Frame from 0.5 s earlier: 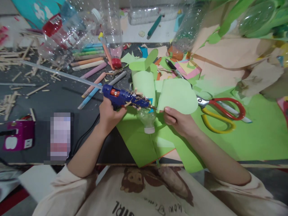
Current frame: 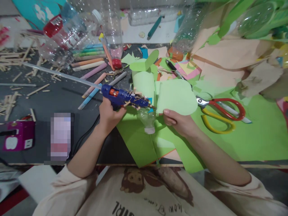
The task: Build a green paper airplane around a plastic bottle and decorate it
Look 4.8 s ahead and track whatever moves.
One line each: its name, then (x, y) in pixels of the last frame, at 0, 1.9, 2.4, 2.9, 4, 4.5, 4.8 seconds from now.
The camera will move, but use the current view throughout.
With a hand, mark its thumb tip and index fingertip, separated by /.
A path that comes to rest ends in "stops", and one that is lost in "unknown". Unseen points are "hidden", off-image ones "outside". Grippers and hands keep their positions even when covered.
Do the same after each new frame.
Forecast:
blue hot glue gun: (121, 97) hidden (111, 91) (111, 89) hidden (43, 97) (43, 97)
right hand: (163, 108)/(174, 122) (157, 118)/(171, 125) (157, 120)/(164, 125) (156, 120)/(166, 124) (165, 107)/(174, 121) (161, 117)/(165, 117) (161, 122)/(162, 121)

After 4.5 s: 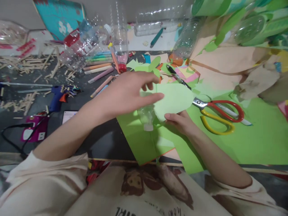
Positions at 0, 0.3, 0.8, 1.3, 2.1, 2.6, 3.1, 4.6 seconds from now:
light green paper wing: (174, 99) (170, 100) (98, 77) (105, 89) (115, 91) (118, 94) hidden (120, 96)
left hand: (159, 95)/(153, 90) (163, 102)/(154, 97) (100, 80)/(99, 79) (112, 92)/(107, 90) (120, 94)/(116, 85) (123, 97)/(118, 90) unknown
right hand: (161, 116)/(165, 116) (160, 120)/(162, 119) (168, 111)/(170, 120) (159, 114)/(159, 117) (156, 99)/(159, 111) (158, 100)/(159, 112) (158, 99)/(161, 109) (156, 100)/(159, 111)

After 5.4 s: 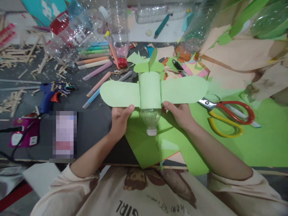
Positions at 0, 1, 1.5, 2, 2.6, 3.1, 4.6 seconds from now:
left hand: (134, 105)/(133, 99) (138, 107)/(128, 116) (134, 105)/(127, 115) unknown
right hand: (161, 102)/(164, 110) (155, 106)/(163, 109) (157, 107)/(160, 105) stops

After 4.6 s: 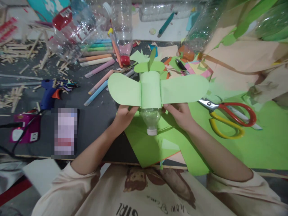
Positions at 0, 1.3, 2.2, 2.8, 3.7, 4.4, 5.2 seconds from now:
light green paper wing: (125, 91) (125, 90) (124, 92) (127, 94) (133, 94) (134, 94) (136, 93)
right hand: (160, 105)/(163, 106) (160, 105)/(163, 107) (215, 92)/(217, 79) (167, 102)/(162, 96) (164, 103)/(160, 98) (164, 104)/(160, 90) (163, 104)/(161, 91)

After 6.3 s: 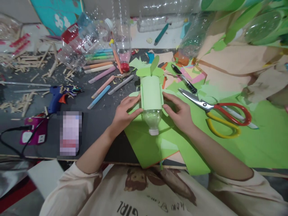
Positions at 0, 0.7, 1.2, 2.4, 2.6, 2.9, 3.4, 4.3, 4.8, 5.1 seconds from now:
light green paper wing: (136, 96) (136, 97) (136, 98) (156, 100) stops
plastic bottle airplane with green paper: (151, 97) (151, 97) (152, 96) (159, 77) stops
peach marker: (103, 87) (103, 87) (103, 87) (103, 87) (103, 87) (103, 87) (105, 86) (98, 71) (172, 115) (181, 102)
light blue marker: (99, 97) (99, 97) (99, 97) (99, 97) (99, 97) (99, 97) (103, 95) (105, 101) stops
left hand: (142, 109)/(142, 94) (143, 110)/(144, 98) (145, 113)/(144, 100) (135, 104)/(140, 104) (121, 96)/(119, 91) (117, 95)/(115, 93) (105, 95)/(103, 94) (106, 84)/(106, 85) (153, 115)/(156, 113) (132, 99)/(136, 100)
right hand: (162, 105)/(159, 93) (161, 104)/(158, 102) (165, 101)/(158, 94) (169, 90)/(172, 60) (166, 101)/(166, 79) (157, 114)/(150, 103) (157, 113)/(150, 105) (159, 113)/(152, 108) (164, 109)/(154, 109) (185, 92)/(171, 101)

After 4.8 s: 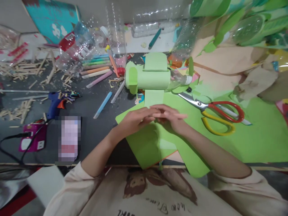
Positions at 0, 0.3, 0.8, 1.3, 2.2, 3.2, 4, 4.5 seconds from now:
peach marker: (169, 116) (177, 103) (176, 102) (166, 107) (167, 107) (169, 108) (162, 118) (162, 113)
left hand: (151, 116)/(154, 114) (130, 102)/(134, 102) (144, 116)/(149, 110) (149, 122)/(152, 116) (149, 122)/(152, 116) (150, 121)/(152, 115) (153, 124)/(154, 104) (131, 109)/(151, 102)
right hand: (160, 110)/(151, 110) (179, 93)/(167, 102) (172, 98)/(166, 101) (154, 107)/(155, 107) (157, 106)/(155, 108) (159, 108)/(158, 109) (151, 118)/(152, 119) (156, 113)/(159, 115)

